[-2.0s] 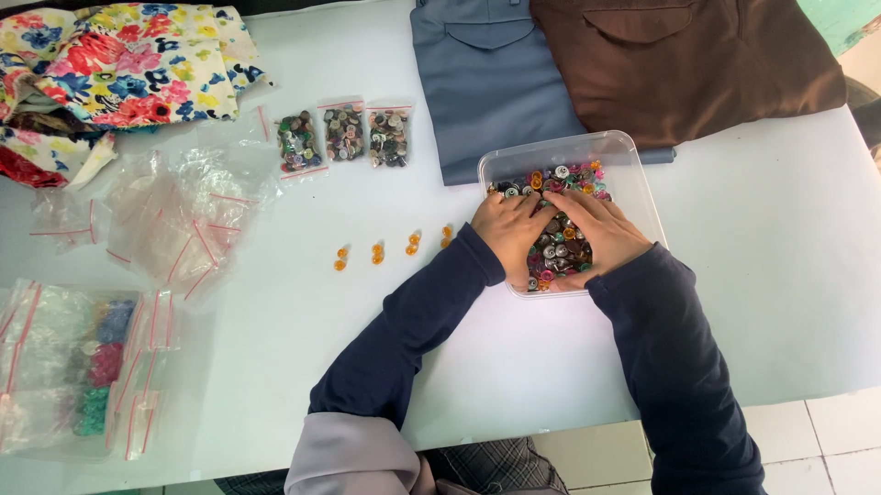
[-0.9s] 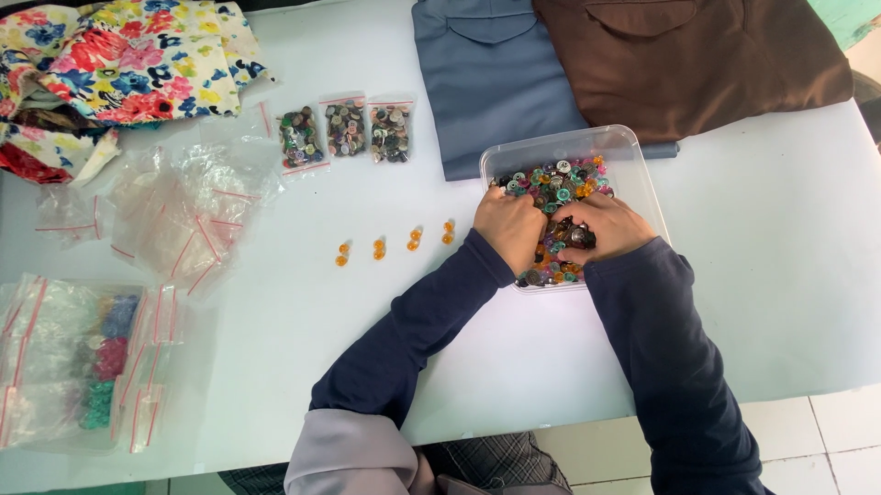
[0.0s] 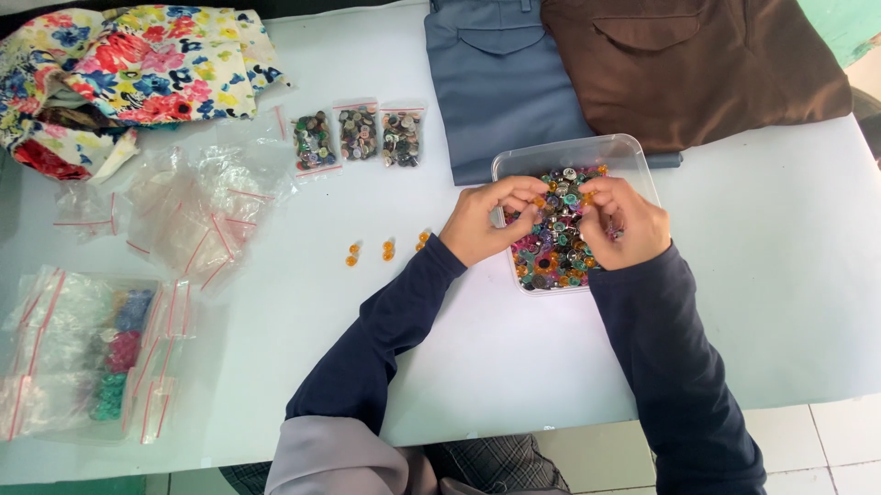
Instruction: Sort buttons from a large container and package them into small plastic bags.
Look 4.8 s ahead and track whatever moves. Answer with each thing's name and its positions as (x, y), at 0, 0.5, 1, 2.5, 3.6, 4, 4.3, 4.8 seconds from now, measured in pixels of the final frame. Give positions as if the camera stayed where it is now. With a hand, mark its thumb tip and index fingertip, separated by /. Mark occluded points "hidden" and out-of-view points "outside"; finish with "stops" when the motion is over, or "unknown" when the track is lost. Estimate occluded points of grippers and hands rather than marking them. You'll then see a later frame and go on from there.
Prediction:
small clear zip bag: hidden hidden hidden hidden (319, 288) (329, 278) (333, 283) (338, 302)
orange button: (538, 201) (338, 252) (314, 255) stops
orange button: (586, 199) hidden hidden (321, 246) stops
left hand: (536, 211)/(547, 188) (340, 256)/(334, 246) (309, 263)/(308, 256) (229, 315)/(206, 279) (298, 244)/(333, 232) (341, 268)/(339, 266) (352, 286)/(347, 279) (336, 270)/(370, 273)
right hand: (584, 209)/(576, 191) (396, 309)/(387, 308) (308, 256)/(305, 253) (241, 272)/(213, 255) (353, 288)/(351, 284) (358, 285)/(360, 261) (357, 280)/(365, 260) (361, 286)/(362, 280)

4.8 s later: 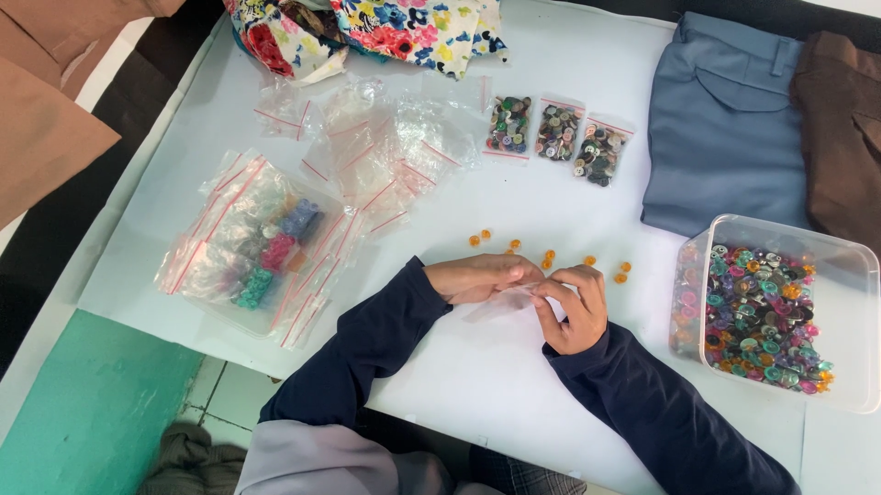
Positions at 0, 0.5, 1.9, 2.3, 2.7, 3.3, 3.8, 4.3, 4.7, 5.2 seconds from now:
small clear zip bag: (501, 298) (492, 270) (490, 261) (489, 259) (488, 253) (476, 215) (503, 262) (494, 234) (496, 240) (511, 266)
orange button: (474, 241) hidden (506, 250) (488, 274) (475, 275) (470, 242) (489, 281) hidden hidden hidden
orange button: (486, 234) (486, 234) (512, 249) (495, 271) (486, 279) (479, 241) (497, 280) hidden hidden hidden
left hand: (517, 268)/(533, 281) (505, 239)/(529, 255) (488, 219)/(529, 245) (488, 217)/(518, 248) (486, 209)/(523, 238) (448, 176)/(493, 182) (507, 228)/(528, 239) (475, 194)/(510, 203) (481, 198)/(516, 208) (516, 232)/(534, 248)
right hand: (536, 294)/(536, 287) (517, 264)/(514, 257) (517, 239)/(509, 233) (520, 243)/(522, 259) (512, 243)/(510, 236) (508, 255)/(504, 254) (525, 245)/(514, 236) (560, 258)/(560, 232) (546, 248)/(547, 238) (543, 252)/(531, 233)

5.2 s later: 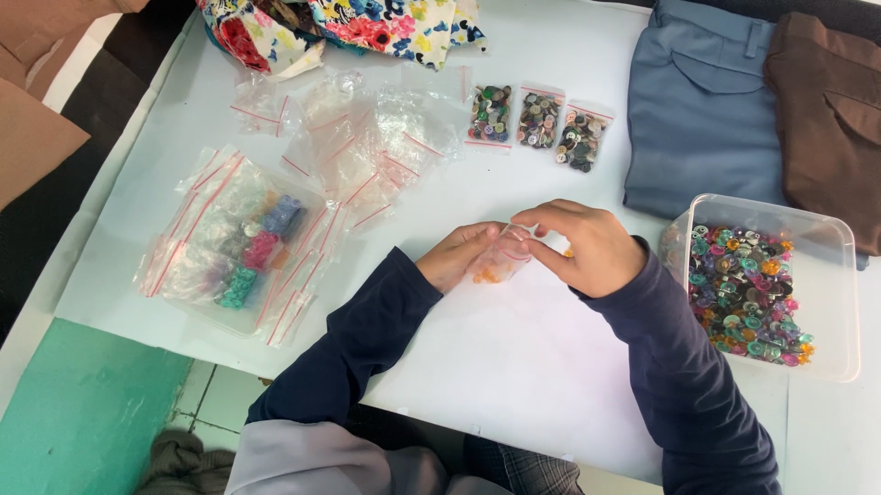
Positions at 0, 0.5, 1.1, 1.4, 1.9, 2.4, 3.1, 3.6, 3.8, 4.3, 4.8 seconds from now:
small clear zip bag: (498, 256) (497, 244) (521, 273) (518, 267) (511, 256) (508, 255) (538, 226) (550, 227) (546, 233) (542, 233) (551, 241)
left hand: (502, 221)/(521, 237) (486, 205)/(515, 219) (521, 239)/(538, 255) (515, 232)/(537, 247) (504, 221)/(529, 236) (502, 218)/(527, 235) (508, 228)/(518, 212) (526, 267)/(525, 253) (525, 264)/(523, 255) (534, 276)/(525, 261) (531, 272)/(524, 258)
right hand: (530, 240)/(517, 222) (572, 252)/(565, 238) (548, 260)/(550, 257) (589, 249)/(589, 224) (577, 246)/(574, 239) (530, 226)/(524, 214) (532, 241)/(541, 246) (538, 244)/(547, 245) (538, 256)/(541, 244) stops

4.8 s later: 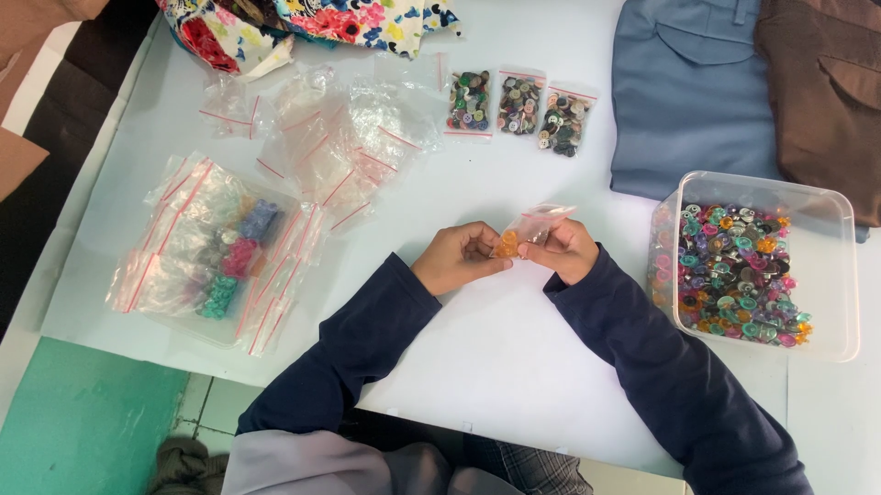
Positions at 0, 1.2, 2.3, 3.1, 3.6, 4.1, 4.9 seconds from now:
left hand: (509, 266)/(501, 252) (505, 259)/(501, 257) (505, 246)/(495, 254) (502, 248)/(497, 244) (501, 252)/(495, 246) (508, 259)/(501, 233) (516, 280)/(507, 244)

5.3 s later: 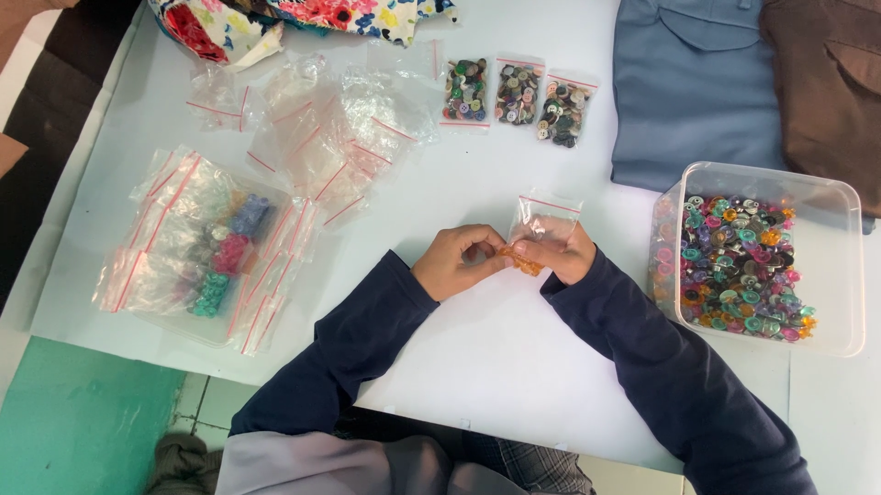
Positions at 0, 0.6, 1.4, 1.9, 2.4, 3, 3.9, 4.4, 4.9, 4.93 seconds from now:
small clear zip bag: (540, 234) (544, 231) (524, 225) (516, 224) (510, 221) (503, 224) (501, 220) (504, 213) stops
left hand: (508, 262)/(506, 254) (507, 259)/(505, 249) (501, 252)/(494, 248) (501, 251)/(490, 255) (497, 244)/(487, 248) (503, 250)/(493, 250) (497, 246)/(488, 238) stops
right hand: (513, 248)/(510, 241) (520, 243)/(516, 231) (520, 251)/(517, 223) (521, 247)/(517, 220) (516, 259)/(508, 221) (511, 264)/(506, 227) (498, 259)/(502, 234) (499, 253)/(505, 230) (499, 255)/(506, 238) (499, 254)/(506, 238)

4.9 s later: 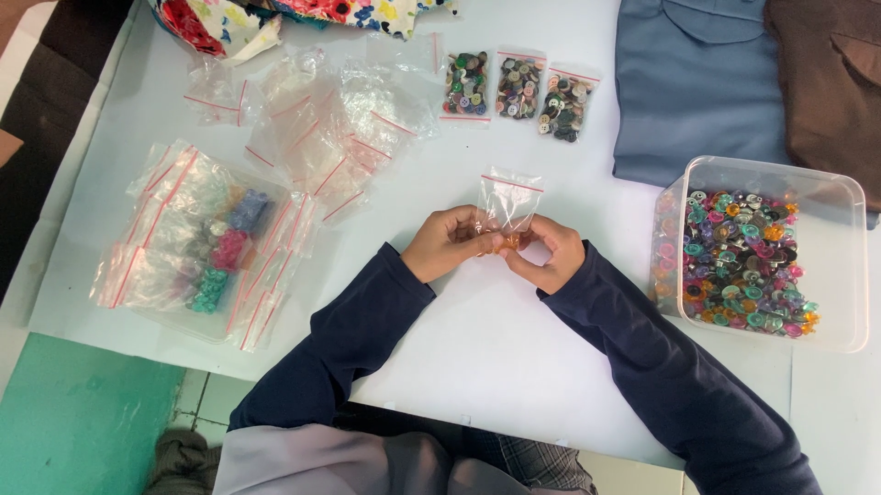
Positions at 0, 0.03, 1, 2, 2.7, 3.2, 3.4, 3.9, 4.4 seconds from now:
small clear zip bag: (508, 209) (508, 209) (515, 231) (522, 222) (511, 223) (508, 219) (506, 218) (502, 235) (490, 260)
left hand: (501, 239)/(498, 234) (501, 239)/(496, 236) (496, 245)/(491, 241) (494, 259)/(492, 248) (504, 266)/(505, 252) (505, 263)/(501, 251) (504, 267)/(497, 253) (495, 247)/(488, 246) (496, 253)/(488, 249)
right hand: (500, 251)/(507, 235) (500, 251)/(507, 235) (500, 244)/(507, 247) (515, 230)/(513, 235) (514, 249)/(510, 231) (523, 240)/(521, 214) (513, 255)/(512, 228) (523, 241)/(517, 217) (518, 249)/(510, 241)

